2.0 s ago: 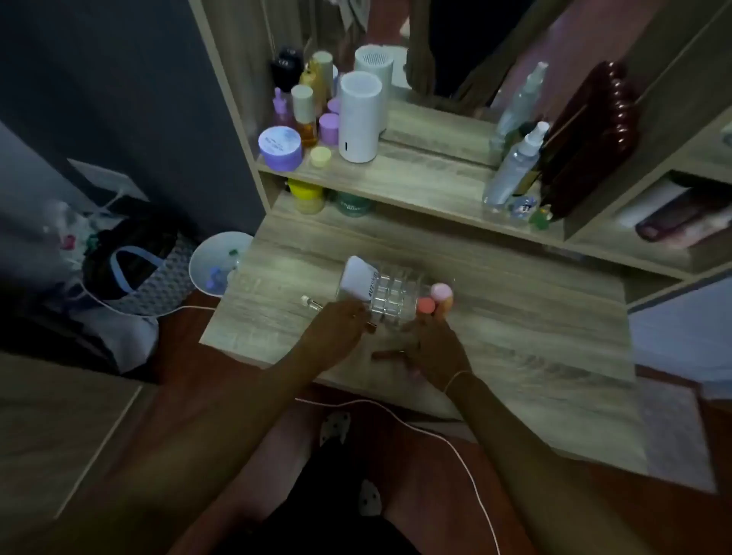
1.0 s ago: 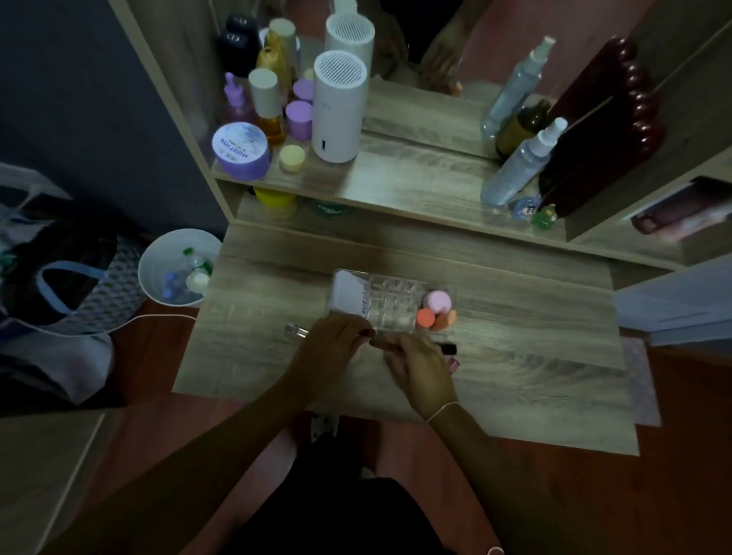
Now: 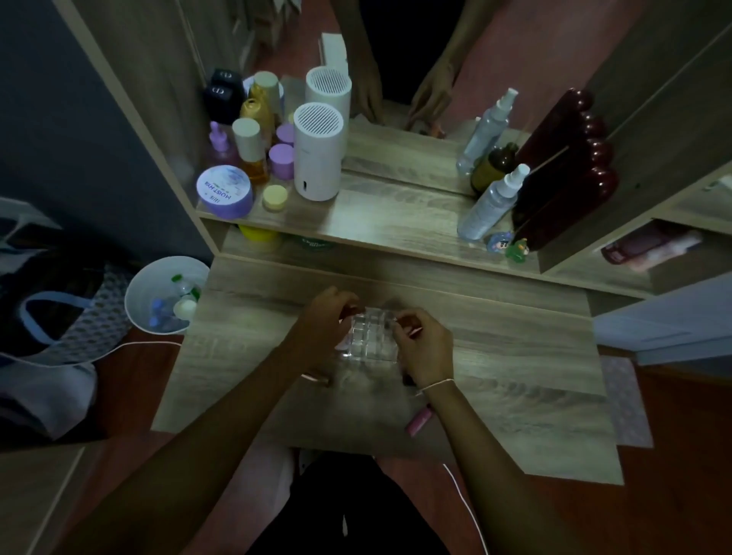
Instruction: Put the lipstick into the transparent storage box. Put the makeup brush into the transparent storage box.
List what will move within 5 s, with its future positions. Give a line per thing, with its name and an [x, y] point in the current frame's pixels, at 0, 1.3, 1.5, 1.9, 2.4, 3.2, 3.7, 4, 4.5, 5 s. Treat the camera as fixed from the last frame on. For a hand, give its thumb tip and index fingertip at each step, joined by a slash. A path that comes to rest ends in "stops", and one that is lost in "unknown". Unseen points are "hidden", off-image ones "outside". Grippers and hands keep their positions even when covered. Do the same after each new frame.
slim brown lipstick tube: [407, 330] [386, 311] [388, 312] [386, 313] stops
gold-handled makeup brush: [309, 375] [309, 375] [309, 375] [309, 375] [309, 375] [309, 375] [309, 375] [306, 381] [326, 390] [344, 351]
pink lip gloss tube: [420, 420] [420, 420] [420, 420] [420, 420] [420, 420] [420, 420] [420, 420] [425, 421] [427, 430] [411, 381]
left hand: [345, 316]/[354, 302] [362, 318]/[367, 306] [365, 319]/[365, 309] [359, 315]/[363, 307] [358, 319]/[363, 298] [370, 306]/[363, 282] [287, 358]/[292, 339] [294, 392]/[297, 369] [314, 401]/[315, 381] [347, 363]/[343, 358]
right hand: [392, 325]/[394, 322] [381, 323]/[380, 313] [383, 323]/[381, 311] [381, 325]/[380, 313] [378, 324]/[380, 311] [424, 313]/[435, 291] [444, 389]/[456, 389] [410, 406]/[435, 411] [412, 420]/[419, 423] [397, 377]/[419, 337]

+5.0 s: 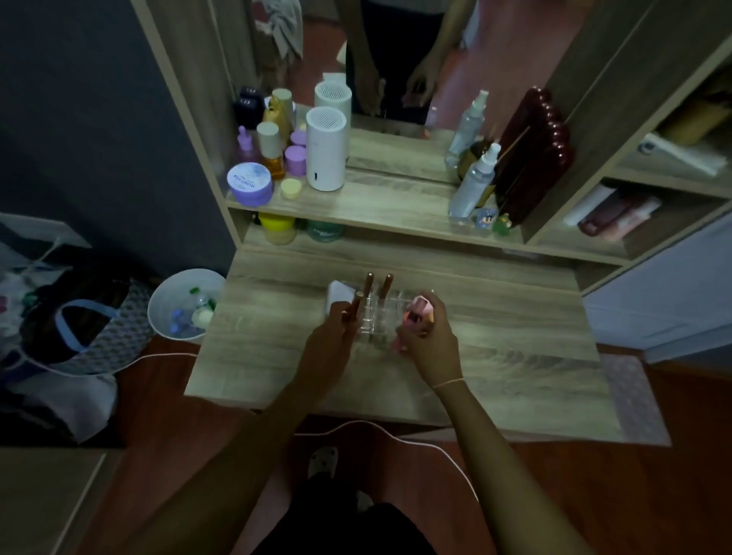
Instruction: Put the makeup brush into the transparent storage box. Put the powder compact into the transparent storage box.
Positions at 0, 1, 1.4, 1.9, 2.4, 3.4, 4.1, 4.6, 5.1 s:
gold-handled makeup brush: [353, 307] [363, 295] stops
pink lip gloss tube: [412, 320] [412, 283] [403, 285] stops
black lipstick tube: [421, 347] [421, 347] [421, 347] [421, 347] [421, 347] [424, 349] [393, 309] [387, 307] [383, 307]
left hand: [356, 317]/[353, 315] [371, 291]/[368, 288] [370, 296]/[365, 297] [369, 296]/[362, 300] [371, 294]/[362, 293] [387, 365]/[384, 332] [369, 367]/[366, 332] stops
right hand: [401, 330]/[418, 295] [402, 292]/[409, 281] [398, 297]/[402, 286] [396, 297]/[398, 290] [398, 294]/[399, 283] [430, 363]/[431, 342] [396, 317]/[399, 308] [389, 312]/[389, 299] [386, 311]/[383, 298]

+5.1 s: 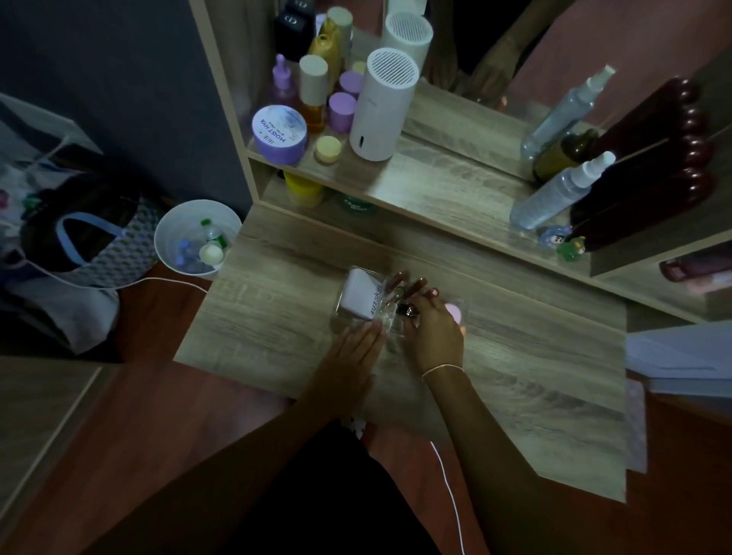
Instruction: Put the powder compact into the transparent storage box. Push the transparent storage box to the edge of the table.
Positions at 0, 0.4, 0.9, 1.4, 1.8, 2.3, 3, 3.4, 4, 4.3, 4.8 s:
transparent storage box: [396, 310] [396, 310] [396, 310] [396, 310] [396, 310] [396, 310] [402, 309] [430, 315] [490, 336] [524, 347] [548, 341]
slim brown lipstick tube: [396, 281] [396, 281] [396, 281] [396, 281] [396, 281] [396, 281] [398, 282] [432, 289] [497, 310] [537, 322] [562, 317]
slim brown lipstick tube: [415, 287] [415, 287] [415, 287] [415, 287] [415, 287] [415, 287] [418, 289] [449, 296] [516, 320] [556, 330] [583, 325]
gold-handled makeup brush: [390, 296] [390, 296] [390, 296] [390, 296] [390, 296] [390, 296] [394, 296] [427, 304] [491, 325] [529, 336] [554, 331]
pink lip gloss tube: [431, 294] [431, 294] [431, 294] [431, 294] [431, 294] [431, 294] [431, 298] [464, 306] [531, 331] [571, 341] [598, 336]
black lipstick tube: [406, 310] [406, 307] [403, 307] [407, 306] [407, 306] [407, 306] [410, 307] [440, 314] [503, 336] [539, 346] [565, 341]
left hand: [374, 378]/[381, 332] [378, 374]/[384, 331] [376, 376]/[383, 332] [361, 368]/[357, 326] [360, 348]/[345, 307] [356, 342]/[331, 299] [364, 345]/[339, 306] [389, 356]/[370, 310] [439, 376]/[429, 334] [475, 385]/[469, 340] [501, 380]/[500, 336]
right hand: [408, 319]/[408, 302] [412, 317]/[411, 305] [407, 332]/[408, 306] [445, 343]/[469, 328] [434, 346]/[454, 330] [427, 360]/[463, 335] [424, 367]/[457, 346] [451, 372]/[483, 354] [507, 392]/[542, 380] [551, 400]/[577, 388] [575, 392]/[606, 377]

